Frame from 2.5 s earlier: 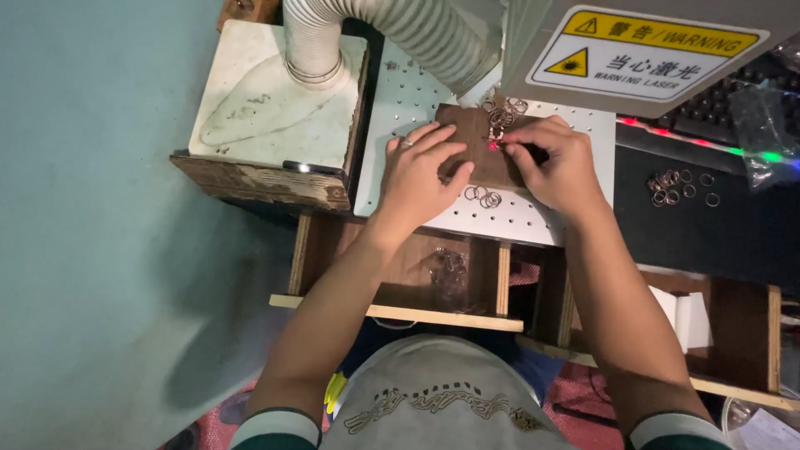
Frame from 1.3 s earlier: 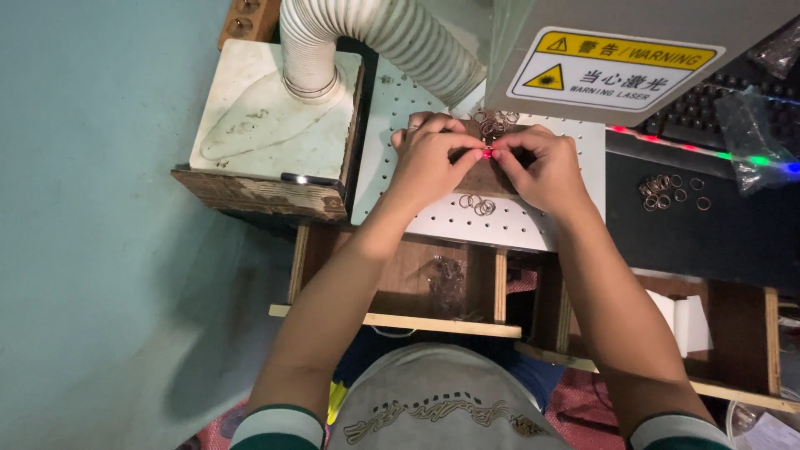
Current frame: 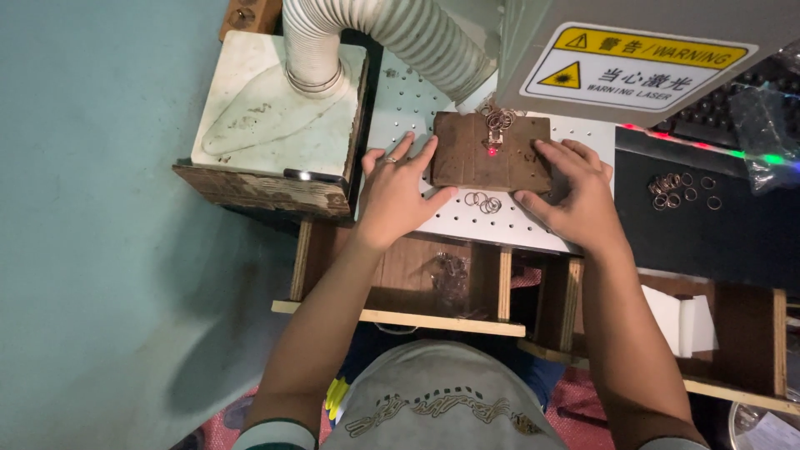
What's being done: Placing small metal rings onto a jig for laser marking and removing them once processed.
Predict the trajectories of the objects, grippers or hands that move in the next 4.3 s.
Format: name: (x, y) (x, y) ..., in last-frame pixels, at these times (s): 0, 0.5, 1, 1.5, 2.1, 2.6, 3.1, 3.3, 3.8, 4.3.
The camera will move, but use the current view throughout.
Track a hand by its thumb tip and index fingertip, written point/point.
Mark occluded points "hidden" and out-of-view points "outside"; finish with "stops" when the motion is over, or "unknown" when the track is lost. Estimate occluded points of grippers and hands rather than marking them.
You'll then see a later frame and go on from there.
small metal ring: (471, 198) (471, 198) (471, 198) (471, 198) (471, 198) (470, 197) (481, 193) (486, 173) (490, 146) (493, 148)
left hand: (451, 191)/(433, 138) (451, 192)/(433, 139) (451, 192)/(433, 140) (450, 193)/(432, 140) (451, 194)/(429, 137) (472, 209)/(469, 208) (477, 196)/(480, 195) (483, 182)/(486, 178) (480, 152)/(478, 149) (478, 151)/(480, 147)
right hand: (519, 198)/(536, 146) (518, 198)/(536, 148) (518, 198)/(536, 148) (518, 200)/(535, 149) (527, 191)/(550, 141) (498, 148)/(497, 140) (501, 153)/(503, 138) (484, 176)/(486, 168) (505, 153)/(499, 147) (507, 146)/(503, 143)

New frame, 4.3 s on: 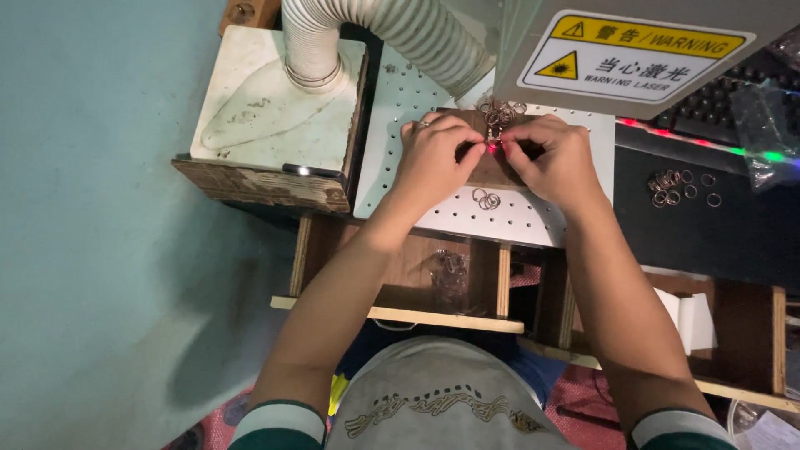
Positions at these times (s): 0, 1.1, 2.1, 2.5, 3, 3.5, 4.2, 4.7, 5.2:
small metal ring: (492, 145) (493, 142) (493, 142) (493, 142) (493, 142) (493, 142) (512, 108) hidden hidden
small metal ring: (479, 195) (479, 195) (479, 195) (479, 195) (479, 195) (479, 195) (480, 196) (473, 179) (486, 165)
left hand: (478, 147)/(480, 143) (470, 154)/(461, 128) (458, 188)/(432, 128) (458, 189)/(432, 129) (458, 188)/(431, 129) (457, 190)/(431, 126) (479, 200)/(470, 204) (465, 174)/(468, 170) (480, 167)/(487, 169)
right hand: (506, 142)/(502, 139) (537, 154)/(545, 128) (517, 192)/(538, 142) (517, 190)/(538, 142) (518, 194)/(538, 144) (523, 151)/(533, 116) (522, 115)/(521, 110) (500, 163)/(497, 157) (486, 168)/(488, 165)

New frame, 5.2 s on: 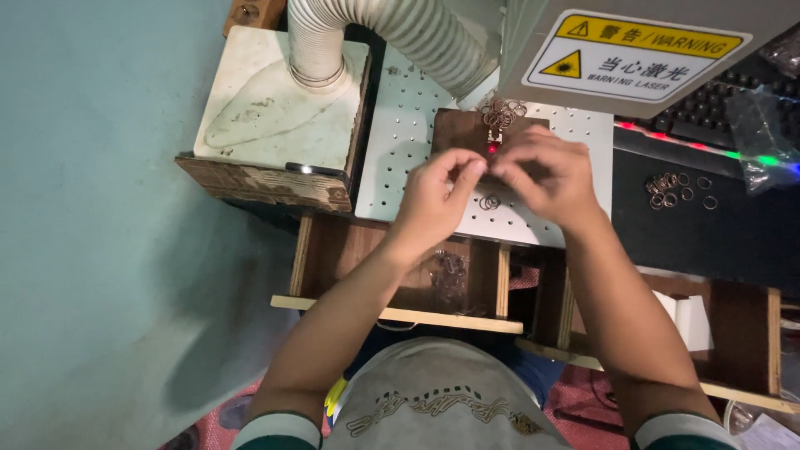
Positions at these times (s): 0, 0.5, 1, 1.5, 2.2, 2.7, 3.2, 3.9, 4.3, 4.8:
small metal ring: (488, 165) (491, 140) (493, 143) (494, 144) (494, 144) (494, 144) (494, 144) (494, 144) (508, 123) hidden
left hand: (482, 167)/(489, 169) (478, 146)/(480, 141) (482, 144)/(484, 140) (478, 147)/(472, 132) (464, 189)/(432, 130) (462, 190)/(432, 130) (463, 189)/(432, 130) (463, 191)/(430, 127) (456, 189)/(455, 147) (453, 189)/(454, 149)
right hand: (488, 167)/(490, 164) (506, 147)/(500, 144) (506, 142)/(501, 139) (526, 148)/(539, 125) (516, 195)/(537, 139) (515, 195)/(537, 141) (516, 196)/(537, 141) (534, 156)/(548, 118) (498, 131)/(497, 125) (530, 116)/(522, 102)

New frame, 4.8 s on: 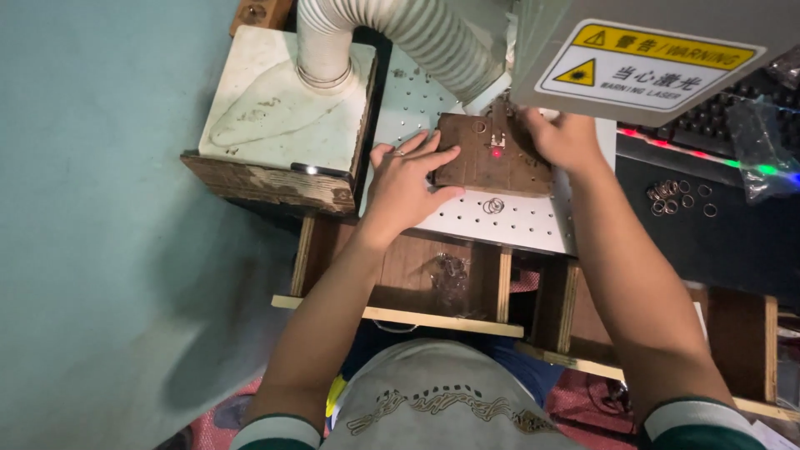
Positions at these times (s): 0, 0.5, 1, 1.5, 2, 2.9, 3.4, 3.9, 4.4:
small metal ring: (490, 206) (490, 206) (491, 204) (478, 200) (494, 182) (498, 150) stops
left hand: (458, 192)/(459, 152) (469, 190)/(457, 145) (485, 210)/(485, 214) (479, 201)/(473, 198) (484, 183)/(490, 179) (483, 152)/(485, 148) (486, 153)/(489, 147) (469, 159)/(457, 133) (458, 193)/(439, 138)
right hand: (534, 121)/(527, 107) (537, 133)/(507, 107) (551, 128)/(531, 107) (518, 168)/(512, 158) (494, 186)/(501, 181) (510, 153)/(508, 148) (507, 151)/(507, 147) (527, 181)/(557, 130) (520, 201)/(541, 143)

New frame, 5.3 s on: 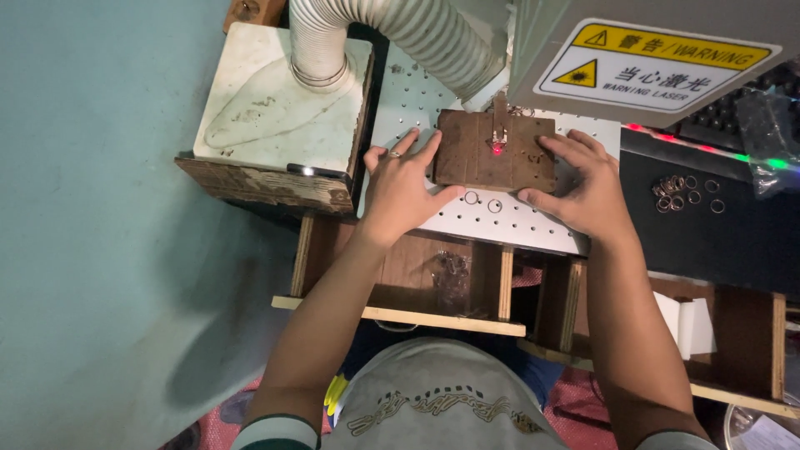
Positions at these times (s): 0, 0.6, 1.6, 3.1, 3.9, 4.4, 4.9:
small metal ring: (471, 198) (471, 198) (479, 172) (499, 145) stops
left hand: (457, 191)/(437, 134) (467, 199)/(460, 182) (464, 177)/(473, 175) (483, 145)/(483, 143) (475, 173)/(449, 124) (452, 191)/(436, 135) (451, 189)/(437, 135)
right hand: (523, 199)/(543, 141) (553, 155)/(557, 124) (482, 185)/(489, 176) (514, 146)/(514, 138) (545, 160)/(557, 128) (529, 189)/(546, 138) (528, 189)/(550, 138)

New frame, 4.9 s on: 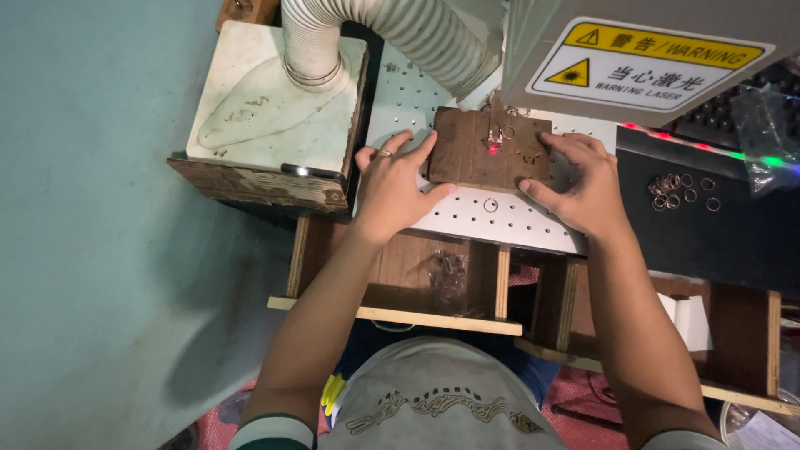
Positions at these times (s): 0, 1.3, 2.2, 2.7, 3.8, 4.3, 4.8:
small metal ring: (494, 145) (496, 145) (510, 131) stops
small metal ring: (490, 205) (491, 208) (485, 209) (488, 196) (497, 145) stops
left hand: (448, 189)/(432, 135) (491, 216)/(492, 204) (480, 216)/(484, 208) (483, 197)/(480, 188) (486, 144)/(489, 140) (481, 152)/(474, 131) (459, 189)/(435, 131)
right hand: (524, 188)/(546, 137) (502, 144)/(503, 141) (517, 191)/(511, 183) (489, 200)/(490, 197) (506, 146)/(505, 141) (529, 151)/(538, 133) (515, 199)/(540, 140)

